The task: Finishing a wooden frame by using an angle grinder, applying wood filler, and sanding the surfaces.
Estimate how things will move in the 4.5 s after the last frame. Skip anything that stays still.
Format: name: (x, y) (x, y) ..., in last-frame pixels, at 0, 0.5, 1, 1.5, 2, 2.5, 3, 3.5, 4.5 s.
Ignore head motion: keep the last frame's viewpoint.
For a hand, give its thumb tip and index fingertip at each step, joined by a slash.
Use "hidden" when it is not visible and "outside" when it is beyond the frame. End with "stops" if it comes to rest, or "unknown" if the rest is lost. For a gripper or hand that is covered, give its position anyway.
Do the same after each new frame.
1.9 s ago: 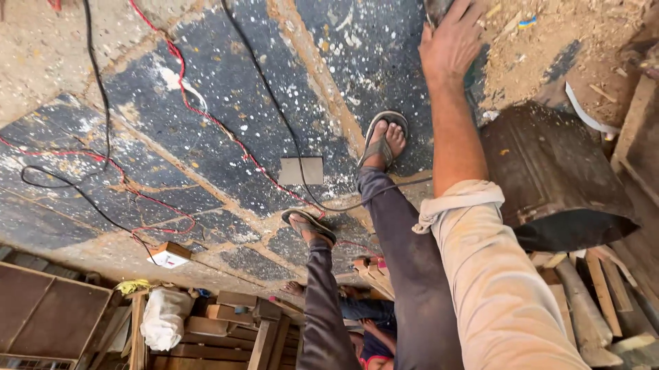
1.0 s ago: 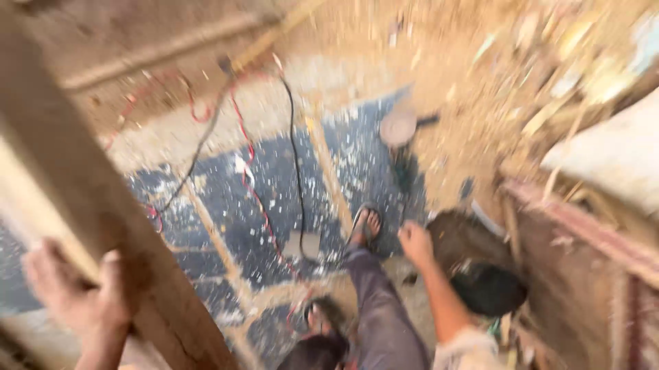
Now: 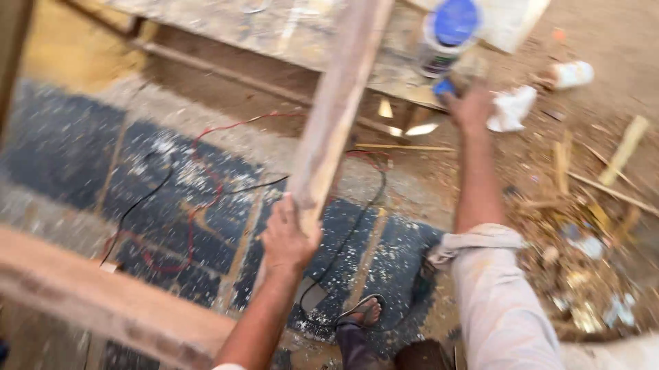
blue putty scraper: (445, 88) (455, 101) (454, 226) outside outside outside outside outside outside
left hand: (318, 225)/(285, 194) (330, 238)/(295, 203) (320, 239)/(284, 202) (322, 257)/(297, 214) (285, 345)/(279, 296) (279, 325)/(277, 291) (282, 309)/(278, 274) (289, 299)/(285, 264) (283, 314)/(281, 277)
right hand: (443, 94)/(470, 84) (455, 92)/(482, 79) (467, 224)/(468, 210) outside outside outside outside outside outside

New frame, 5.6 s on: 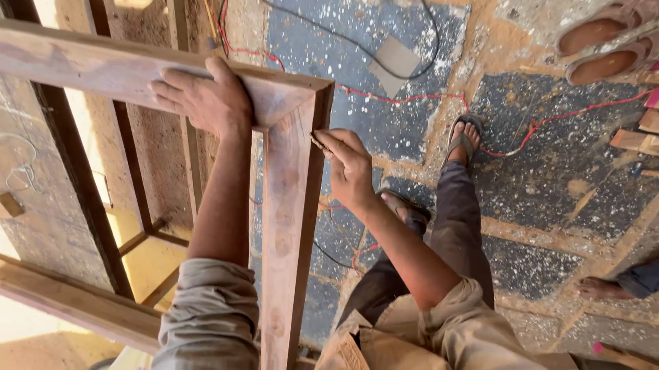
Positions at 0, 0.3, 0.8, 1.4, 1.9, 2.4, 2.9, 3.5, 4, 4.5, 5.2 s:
blue putty scraper: (318, 141) (356, 119) (325, 98) (345, 100) (324, 123) (334, 93) (325, 110) (320, 114) (333, 101) (340, 102) (330, 112)
right hand: (329, 142)/(317, 126) (353, 130)/(343, 116) (330, 119)/(324, 92) (355, 116)/(340, 95) (334, 126)/(321, 112) (339, 103)/(337, 82) (341, 122)/(327, 103) (330, 125)/(322, 108) (335, 121)/(331, 98) (347, 117)/(335, 98) (336, 126)/(330, 103)

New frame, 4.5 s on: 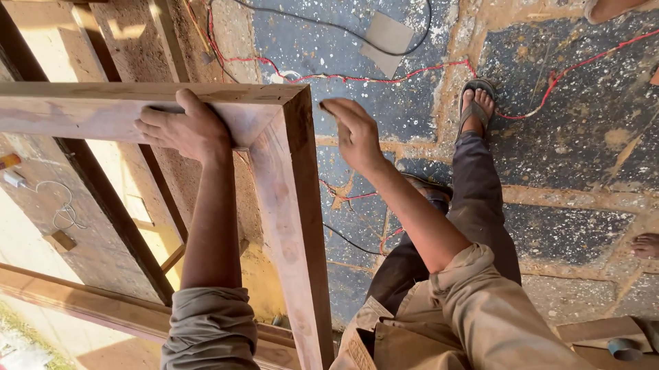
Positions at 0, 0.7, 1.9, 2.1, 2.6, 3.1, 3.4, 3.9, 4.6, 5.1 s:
blue putty scraper: (325, 108) (315, 121) (320, 144) (332, 149) (317, 150) (315, 159) (338, 148) (281, 129) (308, 127) (298, 152)
right hand: (336, 121)/(318, 106) (324, 134)/(314, 113) (334, 145)/(315, 133) (333, 156)/(321, 139) (330, 162)/(316, 146) (326, 165)/(314, 151) (339, 146)/(329, 131) (293, 137)/(274, 126) (329, 151)/(314, 139) (270, 155)/(257, 138)

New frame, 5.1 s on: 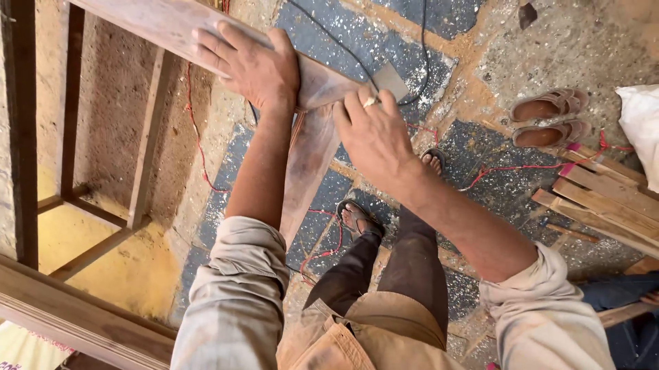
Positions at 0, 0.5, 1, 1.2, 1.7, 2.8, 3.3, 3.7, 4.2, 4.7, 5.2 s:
blue putty scraper: (350, 133) (341, 152) (392, 123) (375, 115) (354, 125) (370, 115) (411, 105) (371, 60) (360, 77) (355, 63) (364, 47)
left hand: (269, 34)/(214, 23) (263, 29)/(210, 24) (260, 32)/(206, 25) (261, 31)/(206, 23) (257, 32)/(201, 22) (255, 31)/(202, 21) (259, 30)/(206, 23) (260, 29)/(211, 22) (266, 32)/(216, 16) (268, 35)/(217, 20) (256, 25)/(217, 18)
right hand: (348, 122)/(343, 103) (357, 156)/(346, 150) (391, 128)/(386, 109) (376, 121)/(373, 102) (361, 139)/(363, 116) (367, 133)/(360, 118) (412, 113)/(406, 96) (382, 68)/(367, 53) (387, 86)/(361, 73) (367, 64)/(350, 60) (376, 58)/(356, 56)

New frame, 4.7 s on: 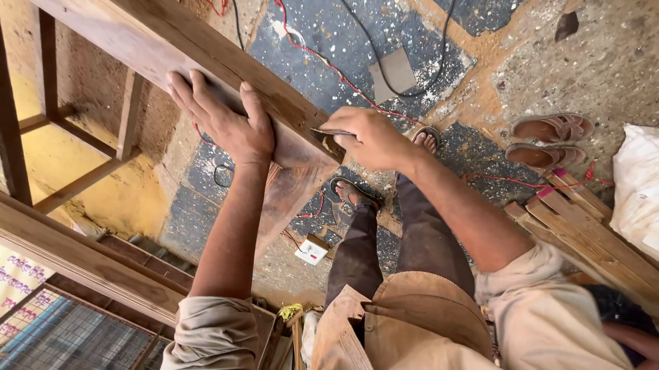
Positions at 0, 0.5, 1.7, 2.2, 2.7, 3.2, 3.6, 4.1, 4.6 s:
blue putty scraper: (332, 133) (346, 114) (350, 129) (433, 118) (589, 144) outside hidden outside hidden
left hand: (246, 86)/(190, 69) (232, 85)/(190, 68) (220, 91)/(191, 72) (228, 93)/(198, 75) (229, 90)/(196, 75) (245, 92)/(204, 81) (237, 82)/(197, 76) outside outside
right hand: (343, 137)/(328, 128) (355, 128)/(335, 122) (365, 123)/(337, 130) (433, 131)/(417, 121) (597, 142)/(582, 126) outside unknown

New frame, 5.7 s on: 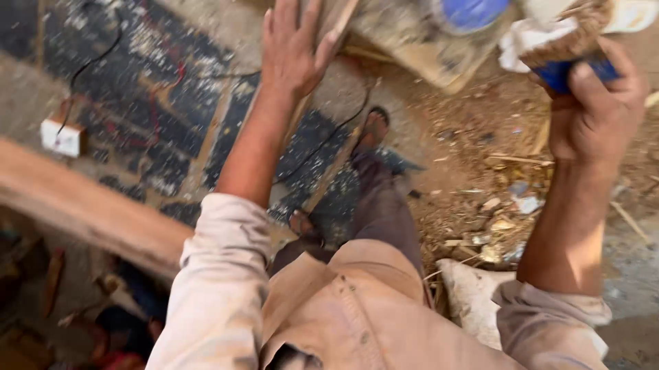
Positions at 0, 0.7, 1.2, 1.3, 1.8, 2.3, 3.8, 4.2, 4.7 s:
blue putty scraper: (569, 60) (268, 265) (241, 229) (237, 230) (245, 237) (227, 244) (221, 256) (226, 246) (234, 248)
left hand: (326, 43)/outside (187, 226)/(168, 210) (166, 225)/(161, 214) stops
right hand: (578, 68)/(580, 41) (271, 266)/(267, 253) (240, 235)/(240, 224) (234, 234)/(239, 223) (246, 244)/(242, 238) (235, 244)/(227, 242) (216, 265)/(219, 256) (231, 256)/(225, 253) (231, 258)/(231, 249)

